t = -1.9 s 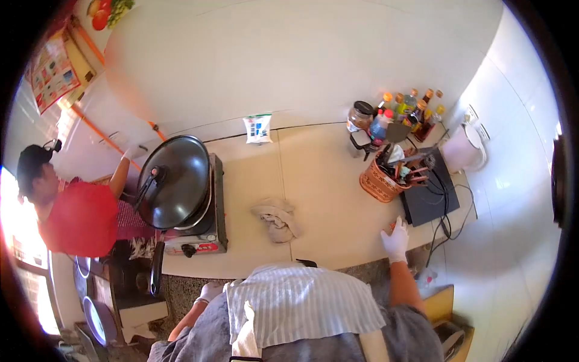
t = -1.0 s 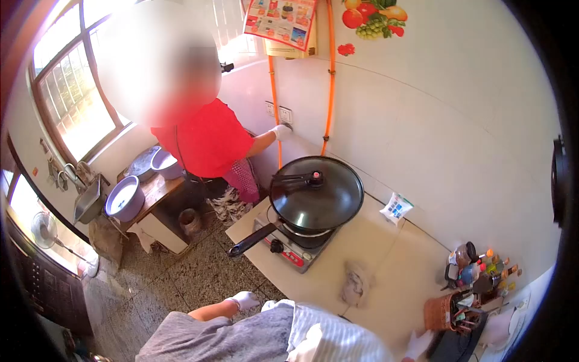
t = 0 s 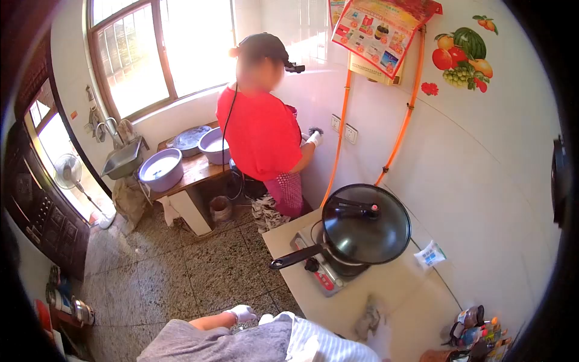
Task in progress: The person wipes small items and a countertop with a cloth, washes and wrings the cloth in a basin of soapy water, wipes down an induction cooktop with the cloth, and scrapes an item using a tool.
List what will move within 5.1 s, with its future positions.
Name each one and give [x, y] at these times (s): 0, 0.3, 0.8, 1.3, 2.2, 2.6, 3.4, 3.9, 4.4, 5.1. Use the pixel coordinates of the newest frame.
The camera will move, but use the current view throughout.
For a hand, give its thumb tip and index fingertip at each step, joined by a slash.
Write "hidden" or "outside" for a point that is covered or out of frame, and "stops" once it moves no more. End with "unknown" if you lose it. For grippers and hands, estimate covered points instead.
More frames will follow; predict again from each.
grey cleaning cloth: [369, 318] [370, 312] [364, 350] outside outside outside outside outside outside [348, 360]
left hand: [256, 318]/[251, 318] [258, 317]/[253, 317] [271, 311]/[267, 309] [285, 313]/[282, 310] [274, 318]/[272, 316] [262, 315]/[261, 313] [274, 320]/[272, 318] [264, 315]/[264, 311] [268, 315]/[267, 311] [246, 316]/[245, 313]
right hand: [369, 332]/[382, 315] [367, 325]/[377, 307] [380, 355]/[384, 352] outside outside outside/[383, 361] outside outside outside [365, 361]/[365, 350]

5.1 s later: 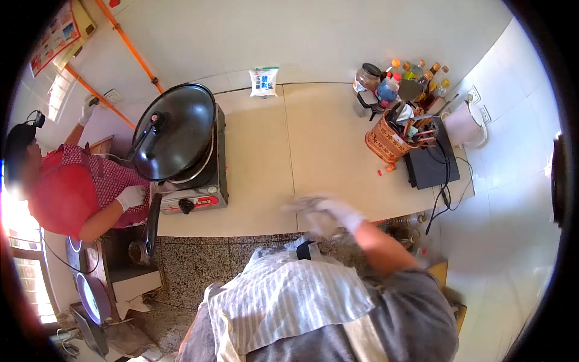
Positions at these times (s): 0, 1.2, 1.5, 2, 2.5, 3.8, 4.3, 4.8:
grey cleaning cloth: [314, 217] [267, 201] [274, 204] [252, 212] [257, 176] [131, 306] [51, 269] [62, 243]
left hand: [227, 286]/[225, 285] [211, 248]/[211, 243] [209, 248]/[208, 242] [212, 247]/[212, 243] [215, 271]/[214, 268] [208, 350]/[209, 348] [120, 323]/[121, 321] [75, 280]/[74, 277]
right hand: [316, 209]/[302, 202] [280, 217]/[273, 202] [279, 209]/[276, 192] [245, 181]/[241, 175] [271, 142]/[267, 135] [122, 299]/[119, 295] [51, 265]/[46, 260] [57, 238]/[55, 235]

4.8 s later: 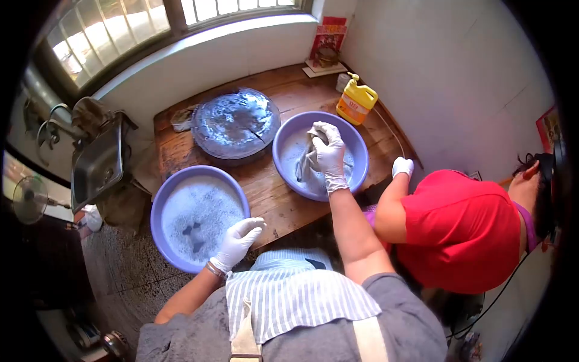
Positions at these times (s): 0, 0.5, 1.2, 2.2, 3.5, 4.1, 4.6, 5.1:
grey cleaning cloth: [312, 158] [307, 159] [305, 172] [318, 152] [306, 167] [316, 150] [314, 150] [314, 163]
left hand: [259, 231]/[263, 223] [267, 196]/[272, 191] [301, 148]/[300, 147] [316, 138]/[327, 142] [296, 172]/[293, 168] [306, 138]/[322, 142] [312, 142]/[321, 144] [306, 153]/[298, 158]
right hand: [315, 139]/[316, 127] [299, 175]/[297, 169] [314, 170]/[317, 174] [319, 140]/[322, 138] [315, 177]/[313, 179] [323, 138]/[322, 135] [312, 143]/[314, 142] [323, 155]/[327, 163]

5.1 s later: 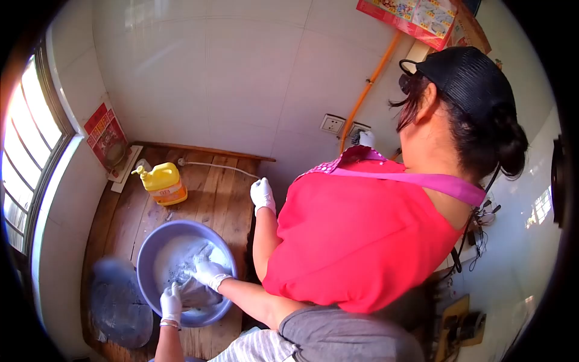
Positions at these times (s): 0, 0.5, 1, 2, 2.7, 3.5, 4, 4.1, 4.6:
grey cleaning cloth: [189, 282] [193, 286] [171, 283] [185, 284] [181, 288] [200, 283] [187, 283] [178, 281] [190, 292]
left hand: [175, 284]/[176, 290] [185, 290]/[185, 289] [154, 275]/[170, 266] [174, 279]/[183, 278] [156, 285]/[155, 290] [196, 303]/[194, 297] [173, 291]/[172, 285] [164, 289]/[162, 283] [178, 298]/[179, 290]
right hand: [186, 272]/[197, 269] [198, 282]/[197, 281] [163, 268]/[164, 270] [174, 259]/[182, 265] [194, 278]/[192, 269] [208, 291]/[204, 285] [198, 293]/[193, 283] [192, 295]/[188, 286] [193, 284]/[190, 270]

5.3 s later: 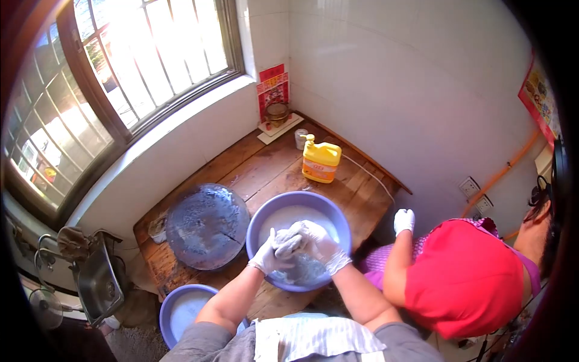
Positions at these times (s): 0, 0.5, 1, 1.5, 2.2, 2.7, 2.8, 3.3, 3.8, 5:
grey cleaning cloth: [289, 243] [289, 238] [289, 249] [291, 256] [288, 248] [297, 243] [300, 242] [291, 248] [294, 253] [286, 246]
left hand: [274, 229]/[293, 234] [291, 230]/[299, 229] [291, 236]/[294, 233] [284, 261]/[283, 259] [281, 232]/[296, 234] [296, 232]/[302, 231] [296, 231]/[303, 230] [291, 234]/[296, 232] [281, 252]/[279, 250] [280, 245]/[289, 244]
right hand: [295, 238]/[289, 232] [285, 231]/[291, 226] [287, 234]/[291, 235] [303, 270]/[304, 266] [291, 236]/[292, 236] [299, 224]/[298, 227] [299, 224]/[298, 225] [290, 230]/[292, 233] [304, 259]/[307, 254] [291, 237]/[283, 227]

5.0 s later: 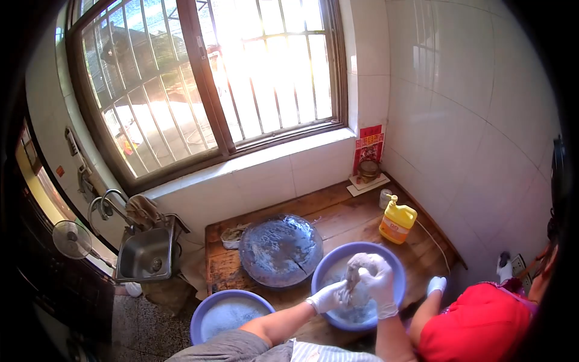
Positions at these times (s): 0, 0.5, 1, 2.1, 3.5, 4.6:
left hand: [343, 282]/[351, 284] [349, 278]/[360, 283] [356, 282]/[367, 284] [355, 291]/[352, 285] [360, 296]/[361, 292] [358, 296]/[355, 294]
right hand: [363, 271]/[359, 261] [359, 284]/[361, 277] [381, 275]/[362, 272] [358, 274]/[359, 271] [352, 272]/[351, 273] [362, 272]/[356, 274]

